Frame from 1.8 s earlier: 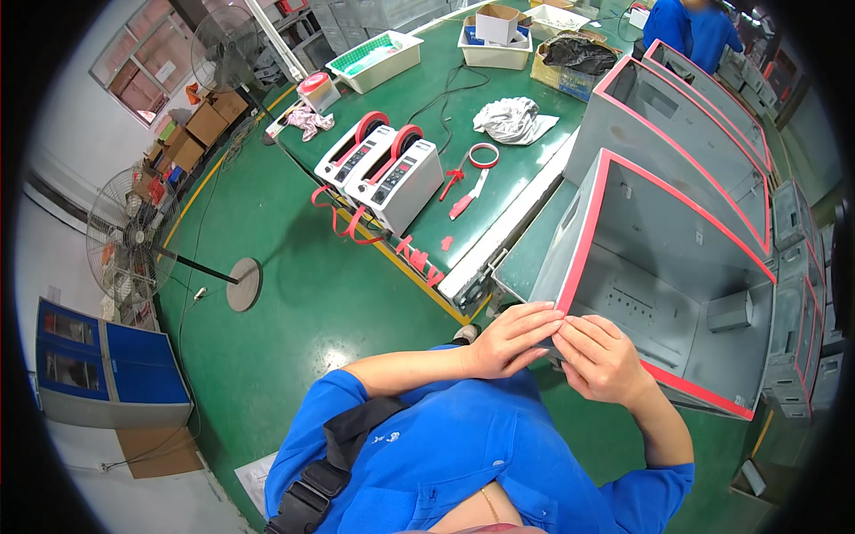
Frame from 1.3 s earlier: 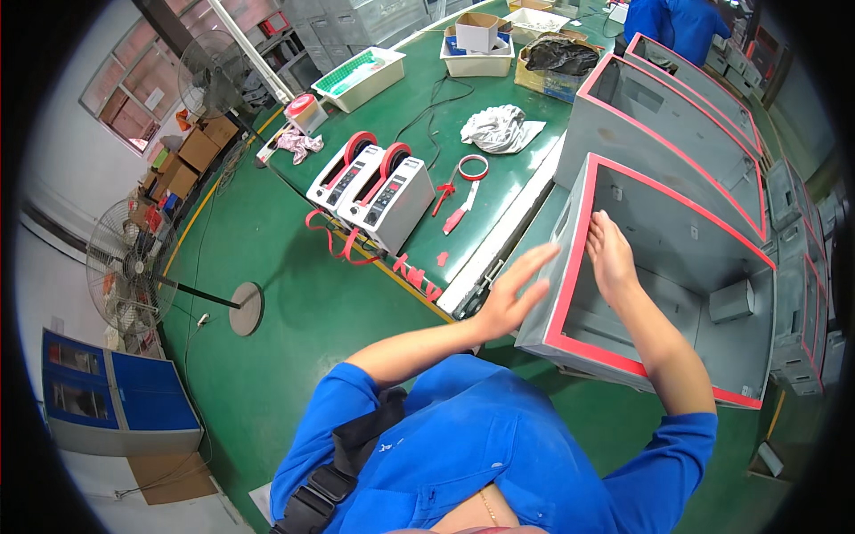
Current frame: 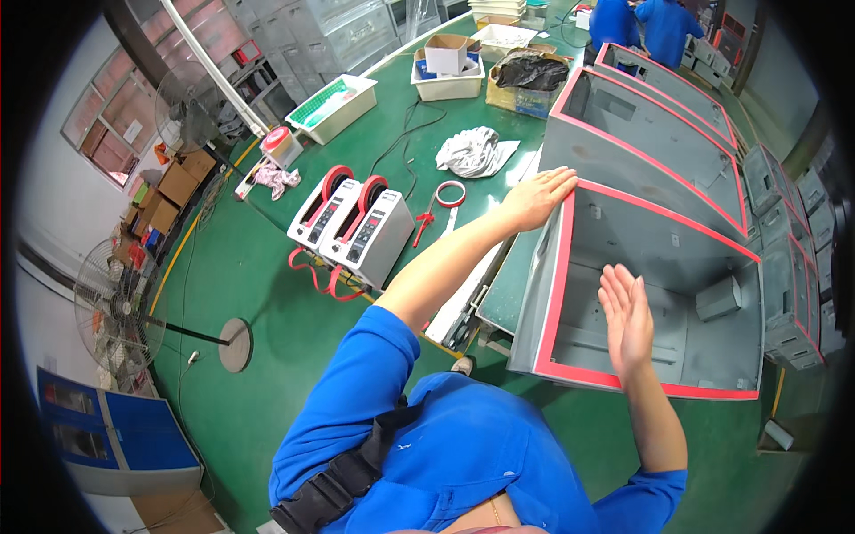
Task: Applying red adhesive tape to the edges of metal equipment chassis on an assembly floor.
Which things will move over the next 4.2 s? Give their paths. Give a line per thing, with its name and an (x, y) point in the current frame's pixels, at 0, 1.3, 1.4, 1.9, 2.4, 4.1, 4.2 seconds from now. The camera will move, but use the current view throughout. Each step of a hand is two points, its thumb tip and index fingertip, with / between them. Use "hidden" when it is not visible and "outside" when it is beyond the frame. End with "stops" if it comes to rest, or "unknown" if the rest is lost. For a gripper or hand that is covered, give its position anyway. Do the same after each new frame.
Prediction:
strip of red tape: (335, 286) (335, 286) (335, 286) (352, 282) (384, 365) (764, 385) (766, 379)
left hand: (552, 200)/(573, 179) (445, 373)/(455, 351) (403, 348)/(406, 325) (347, 283)/(347, 280) (381, 361)/(382, 360) (732, 398)/(729, 398) (734, 395)/(732, 395)
right hand: (642, 280)/(615, 267) (527, 211)/(565, 182) (530, 247)/(567, 213) (518, 376)/(556, 346) (513, 376)/(547, 355) (792, 380)/(793, 381) (794, 374)/(794, 374)

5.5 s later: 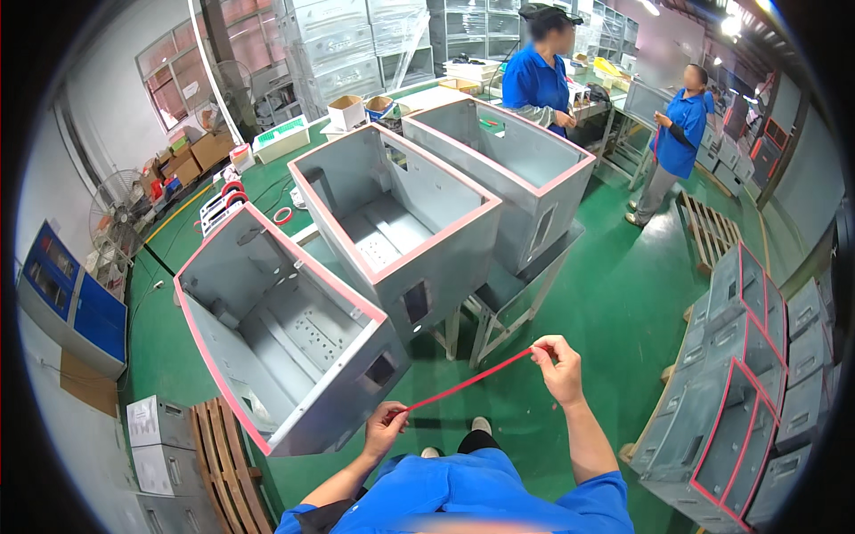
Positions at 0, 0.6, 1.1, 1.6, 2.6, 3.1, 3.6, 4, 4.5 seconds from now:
strip of red tape: (470, 380) (498, 345) (501, 343) (535, 353) (556, 346) (499, 355) (448, 343) (362, 323) (316, 371)
left hand: (405, 414)/(405, 408) (433, 387)/(431, 384) (441, 382)/(438, 381) (475, 382)/(472, 380) (517, 368)/(521, 362) (469, 359)/(472, 353) (371, 382)/(369, 377) (286, 396)/(279, 390) (251, 438)/(251, 437)
right hand: (536, 348)/(538, 346) (555, 313)/(555, 309) (563, 318)/(563, 318) (591, 339)/(591, 340) (744, 330)/(756, 315) (530, 371)/(525, 367) (519, 303)/(512, 300) (441, 250)/(444, 249) (387, 295)/(388, 293)

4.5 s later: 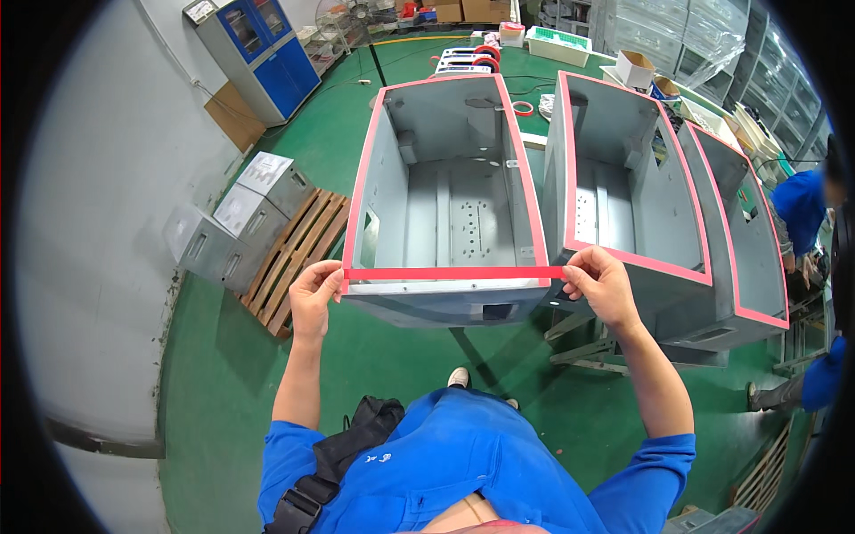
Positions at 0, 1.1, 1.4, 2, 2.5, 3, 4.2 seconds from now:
strip of red tape: (452, 272) (443, 286) (443, 285) (443, 286) (445, 286) (443, 285) (427, 289)
left hand: (341, 272)/(341, 271) (334, 282)/(333, 282) (334, 282)/(334, 283) (333, 283)/(333, 282) (335, 286)/(334, 288) (338, 285)/(337, 286) (352, 287)/(346, 291)
right hand: (569, 270)/(571, 268) (549, 279)/(552, 279) (551, 280)/(552, 278) (551, 280)/(553, 278) (555, 283)/(555, 279) (555, 282)/(556, 279) (565, 276)/(569, 276)

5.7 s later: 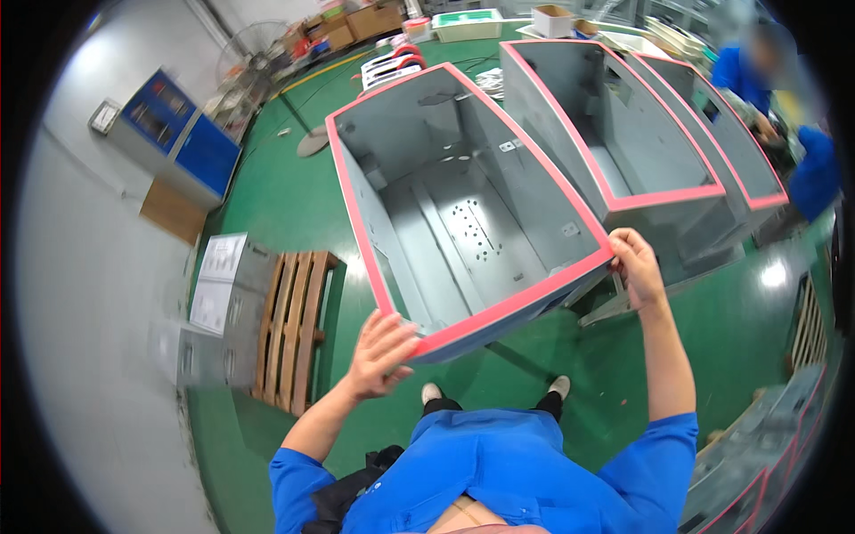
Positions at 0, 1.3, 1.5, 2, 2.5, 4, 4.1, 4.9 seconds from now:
left hand: (408, 362)/(413, 339) (381, 339)/(399, 349) (430, 300)/(466, 294) (490, 333)/(546, 309) (367, 377)/(427, 365) (362, 262)/(369, 248) (359, 237)/(365, 220) (363, 118)/(368, 95)
right hand: (613, 240)/(609, 240) (647, 282)/(634, 271) (610, 323)/(606, 308) (539, 423)/(535, 409) (536, 389)/(543, 372) (374, 379)/(402, 358) (381, 371)/(420, 351) (546, 276)/(604, 278)

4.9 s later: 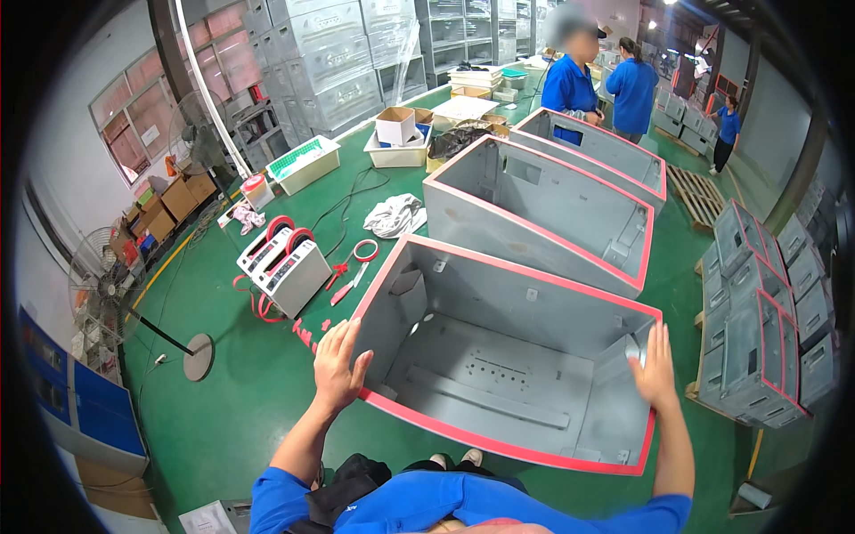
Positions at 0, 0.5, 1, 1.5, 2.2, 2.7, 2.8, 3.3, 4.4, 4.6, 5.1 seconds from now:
grey metal chassis with red-taped rim: (505, 354) (505, 354) (505, 354) (505, 354) (505, 354) (492, 347) (494, 338) (491, 321) (491, 321) (491, 322) (494, 330)
strip of red tape: (652, 407) (652, 407) (652, 407) (652, 407) (652, 407) (650, 387) (642, 387) (621, 373) (625, 375) (627, 377) (613, 372)
left hand: (369, 353)/(355, 321) (373, 361)/(362, 329) (378, 368)/(368, 336) (377, 364)/(367, 331) (347, 359)/(329, 334) (327, 324)/(321, 301) (328, 299)/(324, 279) (335, 257)/(338, 242) (337, 265)/(344, 250) (337, 265)/(345, 251) (343, 265)/(352, 252)
right hand: (631, 359)/(656, 328) (622, 468)/(653, 440) (620, 475)/(643, 458) (589, 475)/(620, 454) (654, 469)/(667, 451) (653, 465)/(649, 438) (641, 467)/(637, 438) (617, 440)/(619, 414) (651, 300)/(637, 300) (651, 298)/(636, 302) (654, 341)/(647, 335)

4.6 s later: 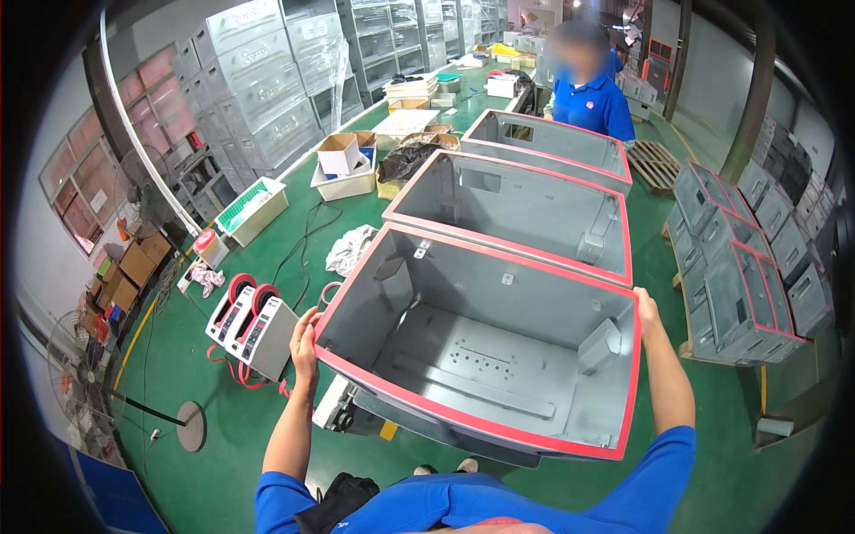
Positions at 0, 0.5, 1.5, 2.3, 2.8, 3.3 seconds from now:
strip of red tape: (635, 376) (625, 381) (422, 376) hidden hidden hidden
left hand: (308, 325)/(313, 308) (315, 326)/(320, 309) (332, 430)/(341, 412) (324, 446)/(330, 436) (316, 448)/(323, 442) (288, 473)/(299, 461)
right hand: (635, 285)/(621, 292) (648, 328)/(638, 322) (377, 325)/(384, 294) (413, 226)/(426, 204) (400, 224)/(406, 204) (318, 464)/(320, 457)

